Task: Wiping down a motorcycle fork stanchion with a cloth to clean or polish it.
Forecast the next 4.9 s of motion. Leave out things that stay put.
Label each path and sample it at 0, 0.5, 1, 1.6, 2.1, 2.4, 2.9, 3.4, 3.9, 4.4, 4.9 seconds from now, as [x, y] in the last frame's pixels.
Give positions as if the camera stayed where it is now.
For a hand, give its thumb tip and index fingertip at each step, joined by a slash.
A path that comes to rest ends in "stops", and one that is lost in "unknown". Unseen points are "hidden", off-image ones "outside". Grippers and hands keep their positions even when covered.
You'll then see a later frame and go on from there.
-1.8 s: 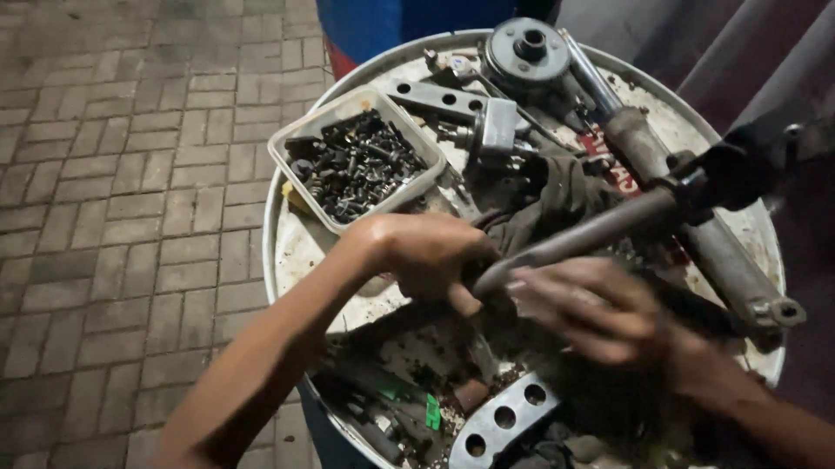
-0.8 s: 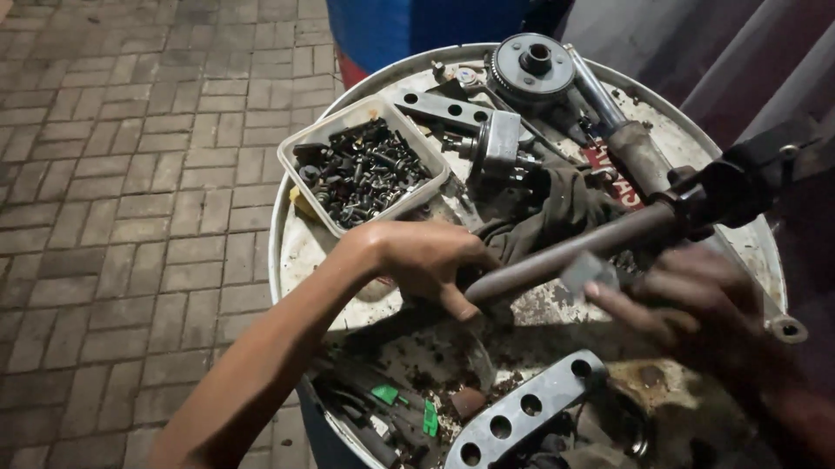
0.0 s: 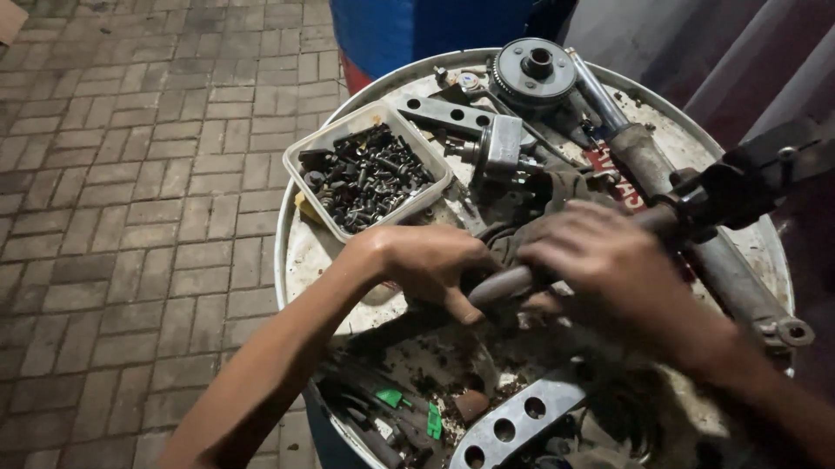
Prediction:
small grey abrasive cloth: [532, 261] [511, 264] [525, 265] [531, 240] hidden hidden hidden [540, 255] [566, 256] [596, 257] [561, 270]
left hand: [474, 331]/[488, 295] [472, 327]/[475, 290] [469, 329]/[482, 295] [473, 331]/[471, 297] [462, 330]/[462, 291] [469, 332]/[468, 291] [462, 324]/[471, 288] [466, 327]/[482, 294] [465, 324]/[490, 288] [479, 328]/[491, 287] [477, 329]/[485, 293]
right hand: [530, 302]/[524, 249] [513, 294]/[520, 263] [513, 308]/[501, 269] [521, 264]/[540, 244] [484, 286]/[495, 278] [500, 284]/[517, 281] [494, 281]/[508, 269] [512, 274]/[550, 269] [540, 279]/[576, 269] [566, 248]/[616, 251] [552, 273]/[559, 268]

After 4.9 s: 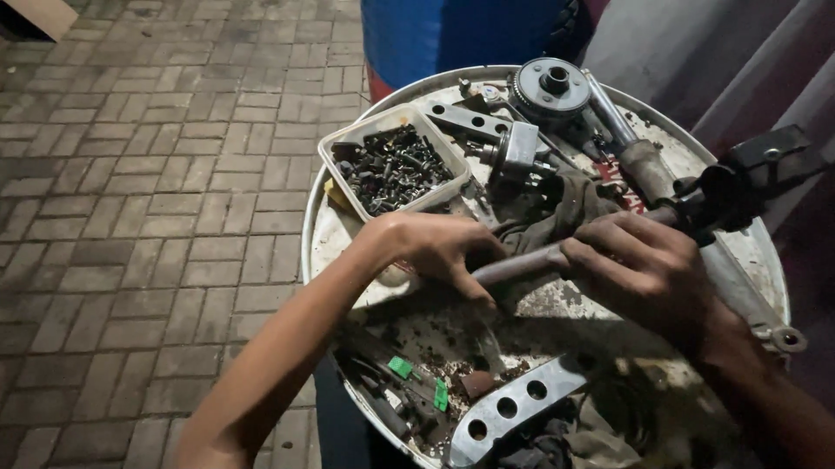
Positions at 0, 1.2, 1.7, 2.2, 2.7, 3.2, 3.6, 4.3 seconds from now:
small grey abrasive cloth: [569, 255] hidden hidden hidden [539, 262] [575, 248] [608, 235] [593, 237]
left hand: [488, 308]/[496, 282] [480, 297]/[476, 278] [487, 312]/[473, 266] [489, 311]/[477, 273] [470, 294]/[466, 278] [489, 312]/[470, 270] [487, 311]/[486, 270] [487, 307]/[482, 268]
right hand: [560, 257]/[567, 254] [464, 353]/[480, 261] [535, 310]/[553, 232] [536, 316]/[575, 227] [465, 350]/[482, 257] [544, 324]/[564, 236] [544, 320]/[596, 215] [537, 316]/[572, 230]

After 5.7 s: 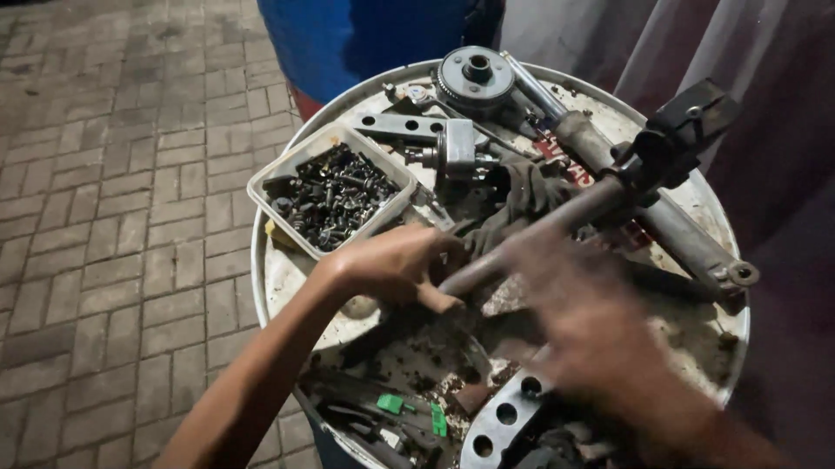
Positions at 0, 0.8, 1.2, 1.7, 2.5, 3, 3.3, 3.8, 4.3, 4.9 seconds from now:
small grey abrasive cloth: hidden hidden [543, 219] [527, 228] [503, 241] [529, 228] [483, 263] [541, 225] [529, 234] [493, 250]
left hand: [458, 317]/[453, 280] [462, 319]/[453, 274] [459, 316]/[449, 275] [461, 316]/[461, 275] [461, 309]/[458, 265] [465, 312]/[473, 266] [466, 307]/[466, 268] [458, 311]/[455, 257] [449, 304]/[471, 229] [456, 302]/[470, 235]
right hand: [500, 349]/[509, 240] [512, 295]/[520, 231] [513, 285]/[534, 211] [458, 354]/[475, 236] [495, 340]/[513, 232] [515, 322]/[515, 224] [474, 373]/[487, 241] [515, 323]/[520, 216] [494, 343]/[516, 221] [506, 335]/[491, 238]

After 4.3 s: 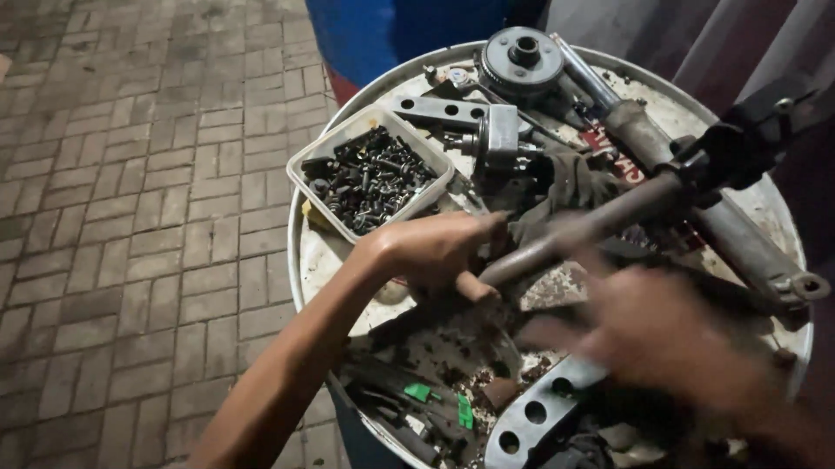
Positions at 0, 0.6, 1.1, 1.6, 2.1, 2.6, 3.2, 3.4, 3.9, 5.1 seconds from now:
small grey abrasive cloth: [570, 231] [531, 245] [636, 190] [591, 215] [511, 261] [513, 266] [648, 210] [652, 213] [610, 236] [589, 245]
left hand: [482, 298]/[507, 223] [489, 296]/[506, 229] [497, 304]/[495, 253] [491, 304]/[494, 244] [494, 297]/[502, 251] [496, 303]/[497, 254] [494, 304]/[508, 233] [496, 305]/[507, 251] [497, 306]/[516, 226] [498, 310]/[514, 260]
right hand: [526, 341]/[557, 217] [540, 334]/[529, 233] [614, 276]/[615, 196] [574, 322]/[601, 200] [525, 371]/[520, 258] [530, 362]/[516, 259] [647, 231]/[639, 222] [655, 228]/[663, 213] [601, 249]/[617, 220] [582, 265]/[579, 233]

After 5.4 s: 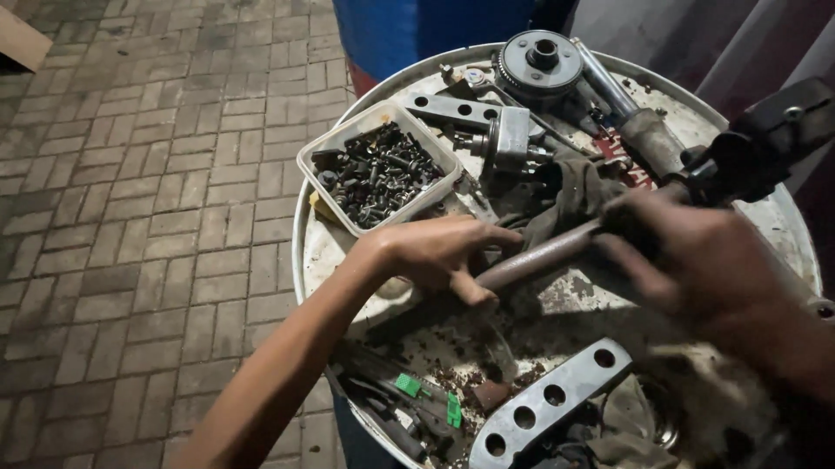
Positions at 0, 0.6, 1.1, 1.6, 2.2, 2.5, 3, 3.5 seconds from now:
small grey abrasive cloth: [616, 225] [530, 242] [512, 264] [535, 245] [623, 204] [518, 254] [570, 221] [487, 277]
left hand: [491, 307]/[523, 236] [491, 308]/[523, 250] [487, 307]/[509, 255] [487, 306]/[524, 249] [492, 308]/[524, 247] [484, 311]/[513, 259] [488, 306]/[520, 245] [478, 309]/[508, 252]
right hand: [596, 263]/[599, 226] [544, 275]/[538, 252] [524, 289]/[514, 249] [535, 270]/[547, 246] [592, 226]/[605, 225] [528, 273]/[526, 252] [582, 265]/[582, 237] [483, 292]/[495, 287]

